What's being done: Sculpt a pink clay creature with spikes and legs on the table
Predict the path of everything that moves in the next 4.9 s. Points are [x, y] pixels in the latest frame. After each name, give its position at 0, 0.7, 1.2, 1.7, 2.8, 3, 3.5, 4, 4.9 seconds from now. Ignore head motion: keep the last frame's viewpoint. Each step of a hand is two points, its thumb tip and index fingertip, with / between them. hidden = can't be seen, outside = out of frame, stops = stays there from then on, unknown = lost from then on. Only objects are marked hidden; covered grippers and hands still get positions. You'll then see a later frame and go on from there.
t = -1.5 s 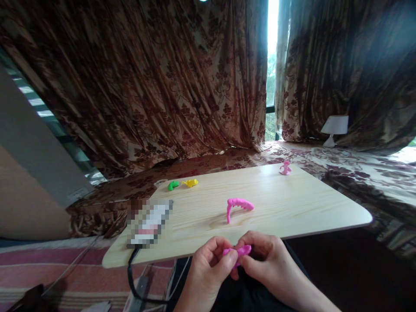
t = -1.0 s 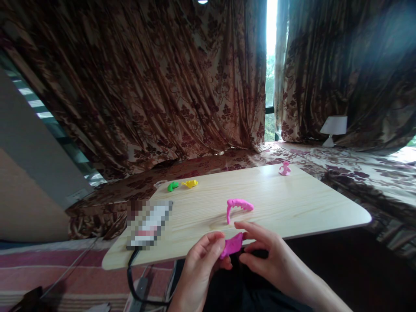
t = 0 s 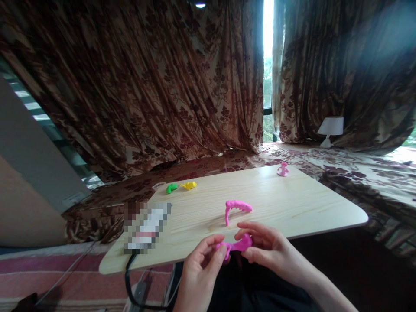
larger pink clay piece: [242, 244] [251, 243] [273, 219] hidden hidden hidden hidden hidden hidden
small pink clay lump: [223, 249] [229, 253] [201, 197] [194, 200] stops
left hand: [228, 246]/[225, 239] [236, 259]/[234, 252] [206, 192]/[205, 188] [221, 232]/[233, 227] [192, 230]/[219, 211] [203, 230]/[218, 209] [205, 225]/[225, 208] [210, 225]/[225, 205] [205, 227]/[225, 209]
right hand: [243, 254]/[235, 232] [244, 239]/[242, 248] [272, 210]/[264, 215] [255, 223]/[244, 214] [216, 256]/[201, 231] unknown

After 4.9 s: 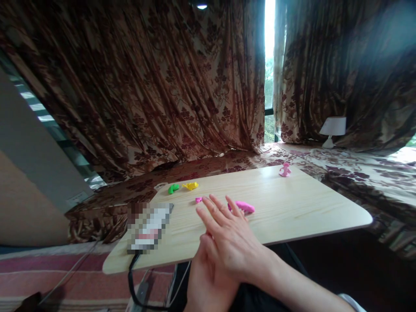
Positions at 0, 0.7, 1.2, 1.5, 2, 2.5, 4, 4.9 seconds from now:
larger pink clay piece: hidden hidden hidden [226, 233] [232, 240] [234, 239] [236, 240] [251, 232]
left hand: [209, 227]/[229, 209] [203, 222]/[219, 203] [210, 222]/[221, 203] [215, 226]/[226, 208] [230, 234]/[231, 218] [229, 245]/[232, 229] [230, 247]/[238, 234] [241, 244]/[251, 230]
right hand: [200, 252]/[194, 220] [194, 311]/[181, 264] [185, 303]/[175, 259] [229, 217]/[218, 202] [236, 243]/[226, 238] [239, 240]/[228, 233] [246, 246]/[236, 235] [255, 234]/[251, 228]

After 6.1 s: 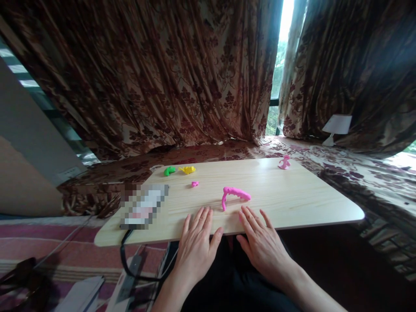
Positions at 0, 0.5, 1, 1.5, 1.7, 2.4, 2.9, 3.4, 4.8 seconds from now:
spiky pink clay creature: [235, 193] [235, 193] [235, 193] [235, 193] [235, 193] [235, 193] [233, 187] stops
left hand: [220, 232]/[215, 211] [222, 232]/[216, 211] [220, 230]/[217, 209] [221, 232]/[217, 211] [216, 233]/[213, 211] [223, 198]/[222, 199] [224, 195]/[224, 198] [220, 191]/[225, 189] [221, 195]/[224, 194]
right hand: [243, 241]/[240, 217] [244, 246]/[238, 221] [243, 253]/[238, 222] [242, 245]/[238, 217] [243, 248]/[236, 220] [247, 213]/[238, 201] [239, 190]/[234, 187] [237, 188]/[232, 185] [238, 189]/[233, 183]

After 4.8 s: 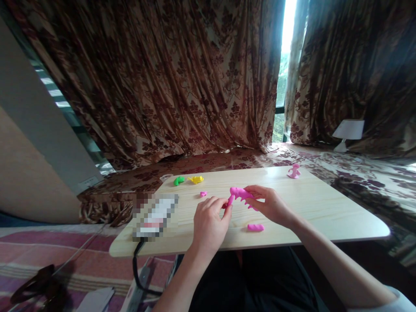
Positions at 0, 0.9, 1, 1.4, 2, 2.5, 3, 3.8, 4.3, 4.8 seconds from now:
spiky pink clay creature: [240, 194] [241, 199] [242, 199] [241, 201] [241, 201] [241, 201] [242, 198] [243, 192] [241, 200] [241, 204]
left hand: [230, 206]/[232, 205] [231, 210]/[233, 209] [230, 209]/[232, 209] [226, 210]/[231, 205] [226, 210]/[228, 206] [228, 215]/[228, 219] [236, 219]/[231, 219] [229, 211]/[228, 208] [231, 207]/[232, 205] [231, 208]/[231, 206]
right hand: [246, 199]/[242, 193] [247, 201]/[243, 197] [247, 202]/[243, 197] [249, 203]/[243, 199] [249, 204]/[242, 197] [250, 202]/[244, 193] [248, 202]/[242, 192] [247, 198]/[244, 189] [247, 210]/[238, 192] [243, 210]/[235, 193]

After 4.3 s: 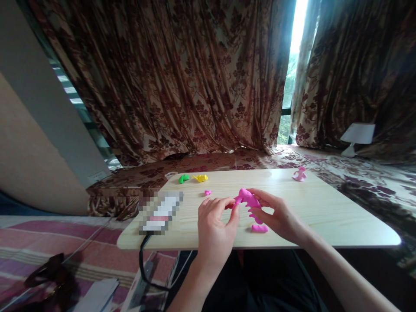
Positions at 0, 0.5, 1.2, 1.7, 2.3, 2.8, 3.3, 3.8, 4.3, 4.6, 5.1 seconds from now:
larger pink clay piece: [259, 229] [259, 229] [259, 229] [259, 229] [259, 229] [259, 229] [255, 227] [253, 227] stops
left hand: [238, 206]/[239, 204] [237, 207]/[237, 205] [239, 209]/[238, 200] [222, 216]/[224, 211] [223, 217]/[226, 213] [237, 225]/[241, 222] [237, 222]/[240, 216] [235, 229]/[232, 214] stops
right hand: [253, 210]/[245, 192] [250, 209]/[241, 193] [250, 205]/[242, 190] [250, 198]/[245, 194] [253, 203]/[246, 193] [270, 223]/[262, 215] [258, 229]/[249, 221] [256, 241]/[251, 223] [251, 255]/[247, 228] [248, 253]/[248, 225] [247, 251]/[247, 223]

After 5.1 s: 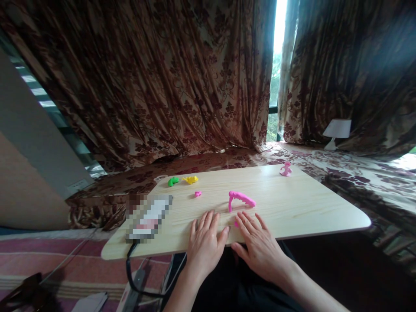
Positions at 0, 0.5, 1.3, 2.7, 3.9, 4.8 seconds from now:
larger pink clay piece: [239, 224] [237, 227] [236, 223] [239, 225] [240, 225] [243, 234]
left hand: [225, 229]/[220, 214] [224, 228]/[220, 214] [224, 228]/[220, 214] [229, 228]/[237, 225] [243, 244]/[239, 224] [245, 261]/[243, 230]
right hand: [234, 247]/[235, 220] [234, 254]/[233, 222] [234, 245]/[232, 218] [260, 238]/[242, 220] [251, 254]/[243, 225] [261, 266]/[244, 237]

